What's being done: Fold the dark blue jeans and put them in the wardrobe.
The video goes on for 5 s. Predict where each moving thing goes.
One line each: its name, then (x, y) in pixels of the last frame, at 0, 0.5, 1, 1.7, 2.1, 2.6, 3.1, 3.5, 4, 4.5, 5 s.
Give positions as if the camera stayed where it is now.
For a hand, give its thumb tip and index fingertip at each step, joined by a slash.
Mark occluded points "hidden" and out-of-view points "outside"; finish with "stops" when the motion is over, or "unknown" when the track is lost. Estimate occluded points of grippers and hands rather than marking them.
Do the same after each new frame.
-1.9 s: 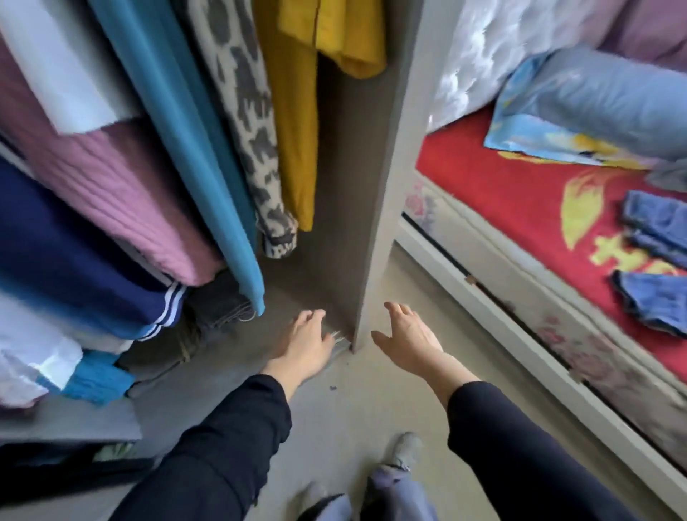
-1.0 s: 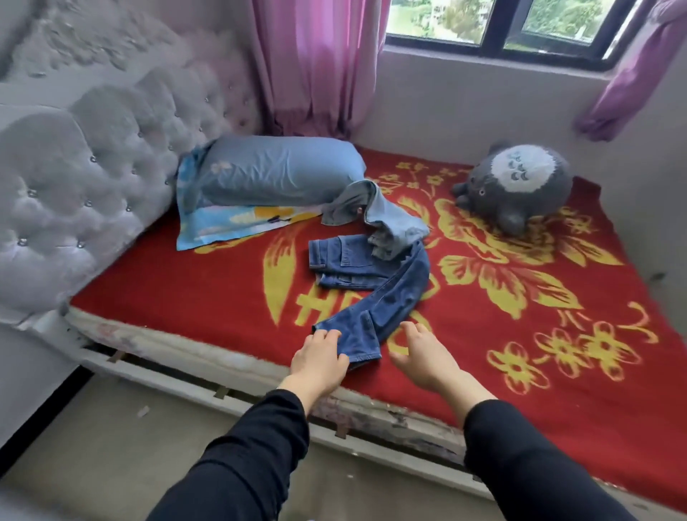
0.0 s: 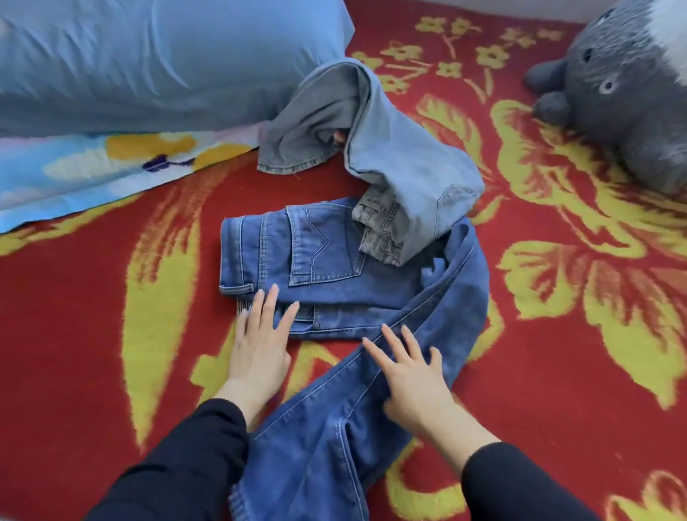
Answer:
dark blue jeans: (376, 317) (399, 326) (464, 364) (506, 407) outside outside hidden hidden hidden hidden outside
left hand: (281, 343)/(293, 295) (317, 345)/(315, 344) outside/(422, 475) (414, 505)/outside unknown
right hand: (393, 395)/(367, 336) (514, 348)/(499, 340) (504, 455)/(525, 436) outside unknown

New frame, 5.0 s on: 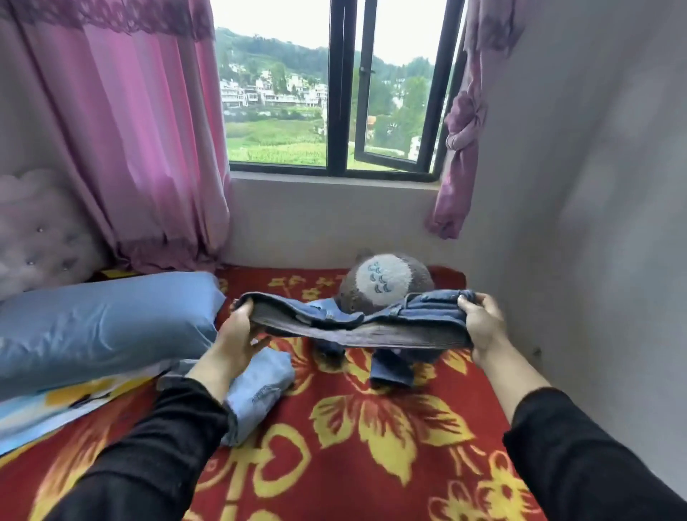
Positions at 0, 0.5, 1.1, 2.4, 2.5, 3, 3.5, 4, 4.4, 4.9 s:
dark blue jeans: (363, 328) outside outside (308, 435) (310, 423) (306, 438) (411, 445) (416, 413) (406, 467) outside
left hand: (254, 298)/(270, 301) outside outside (295, 364)/(294, 368) (298, 353)/(303, 360) (299, 358)/(280, 354) (389, 408)/(382, 395) (394, 341)/(397, 338) (383, 425)/(383, 416) outside
right hand: (458, 298)/(460, 296) outside outside (315, 370)/(307, 372) (319, 356)/(313, 357) (338, 358)/(341, 353) (423, 400)/(439, 402) (423, 345)/(413, 339) (430, 426)/(428, 427) outside

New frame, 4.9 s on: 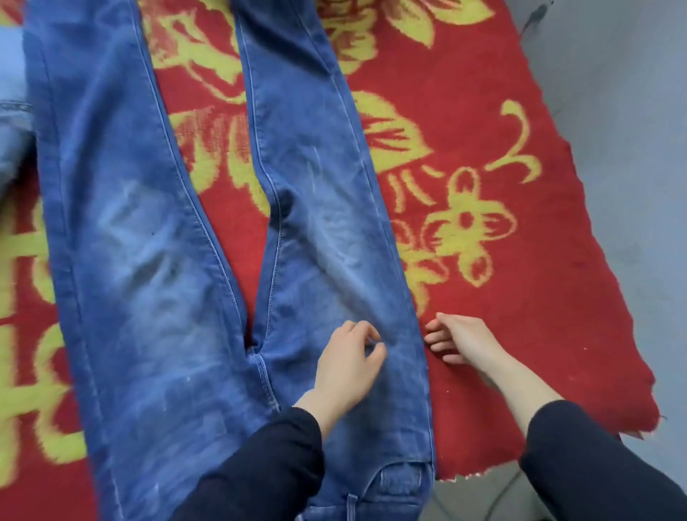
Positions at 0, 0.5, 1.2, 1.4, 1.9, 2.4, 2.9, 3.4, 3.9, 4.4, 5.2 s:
dark blue jeans: (295, 295) (295, 330) (158, 298) (143, 302) (155, 282) (183, 244) (165, 232) (164, 182) (148, 163) (167, 221) (147, 314)
left hand: (382, 343)/(380, 344) (414, 427)/(405, 408) outside outside (105, 339)/(109, 329) (137, 234)/(126, 246) (70, 248)/(54, 236) (89, 189)/(36, 170) (72, 183)/(42, 170) (90, 189)/(48, 168) (117, 481)/(110, 499)
right hand: (437, 314)/(426, 329) (388, 295)/(388, 293) (120, 366)/(129, 324) (161, 369)/(170, 335) (143, 229)/(156, 200) (147, 142)/(176, 125) (64, 133)/(77, 128) (74, 36)/(119, 26) (2, 6)/(28, 24) (124, 170)/(125, 134) (219, 445)/(268, 376)

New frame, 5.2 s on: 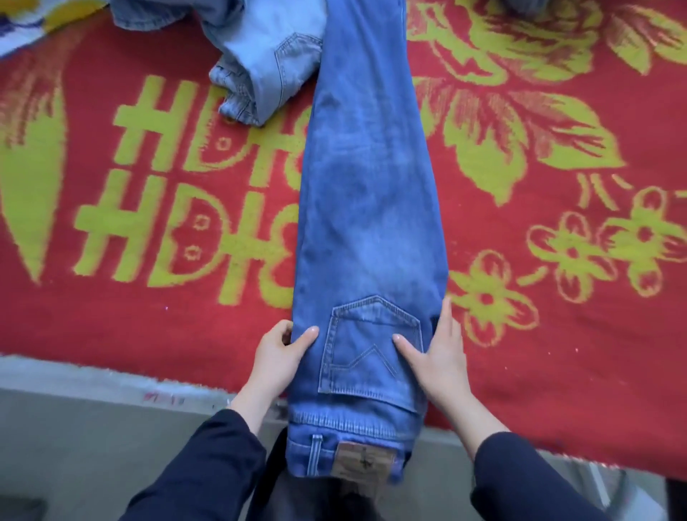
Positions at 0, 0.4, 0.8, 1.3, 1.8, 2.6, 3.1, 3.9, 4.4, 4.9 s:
dark blue jeans: (367, 215) (385, 286) (430, 373) (406, 206) (382, 154) (391, 157) (428, 236) (403, 234) (411, 289) (289, 478)
left hand: (315, 330)/(300, 343) (332, 457)/(308, 416) (366, 513)/(372, 479) (313, 106)/(336, 129) (365, 216)/(359, 186) (377, 276)/(373, 249) (400, 262)/(391, 277) (380, 195)/(348, 168) (372, 267)/(355, 230) (284, 472)/(240, 463)
right hand: (395, 334)/(441, 298) (416, 436)/(422, 438) (505, 501)/(491, 464) (489, 130)/(466, 158) (397, 223)/(408, 187) (441, 268)/(426, 254) (467, 253)/(477, 252) (404, 208)/(397, 160) (418, 261)/(412, 221) (349, 393)/(287, 350)

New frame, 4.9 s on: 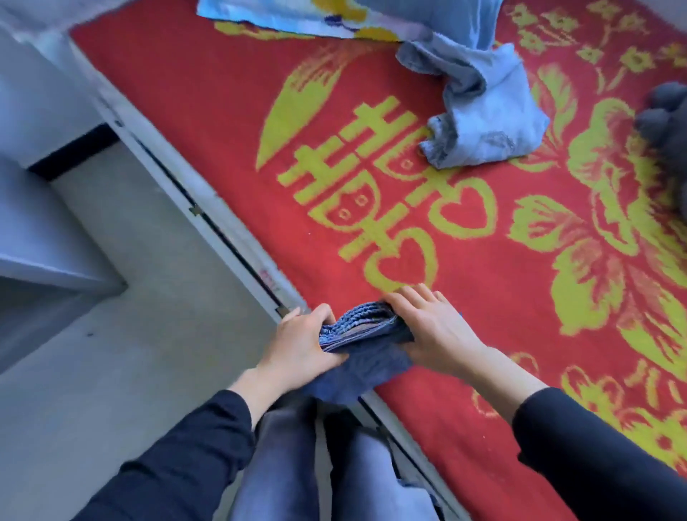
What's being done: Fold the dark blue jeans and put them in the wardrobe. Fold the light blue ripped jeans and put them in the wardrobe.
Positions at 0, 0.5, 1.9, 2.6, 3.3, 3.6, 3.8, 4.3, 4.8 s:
dark blue jeans: (360, 352) outside outside outside outside outside outside hidden hidden
left hand: (345, 355)/(329, 333) outside outside outside outside outside outside outside (223, 113)/(245, 99)
right hand: (401, 346)/(385, 301) (39, 394)/(12, 355) outside outside outside outside outside outside (267, 136)/(298, 126)

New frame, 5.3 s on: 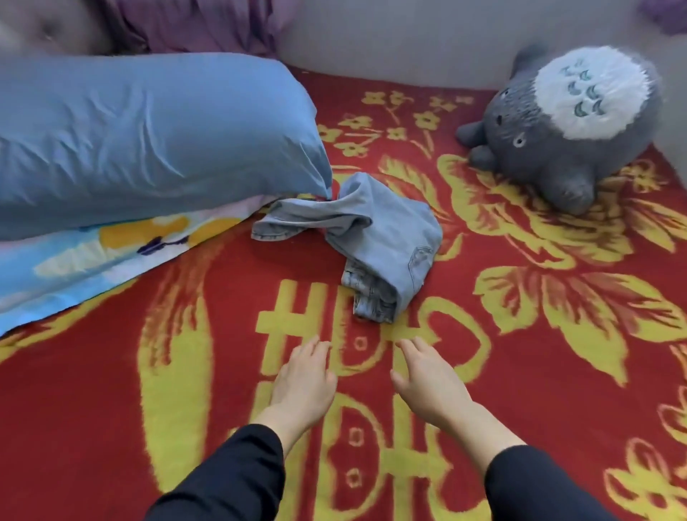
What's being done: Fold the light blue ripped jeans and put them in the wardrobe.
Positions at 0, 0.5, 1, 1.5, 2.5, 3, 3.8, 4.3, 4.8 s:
light blue ripped jeans: (381, 236) (377, 241) (386, 270) (657, 428) outside hidden outside outside outside
left hand: (327, 363)/(328, 336) (344, 284)/(354, 269) (347, 298)/(345, 312) (603, 45)/(591, 95) unknown
right hand: (392, 363)/(396, 340) (379, 328)/(376, 315) (452, 339)/(446, 347) unknown

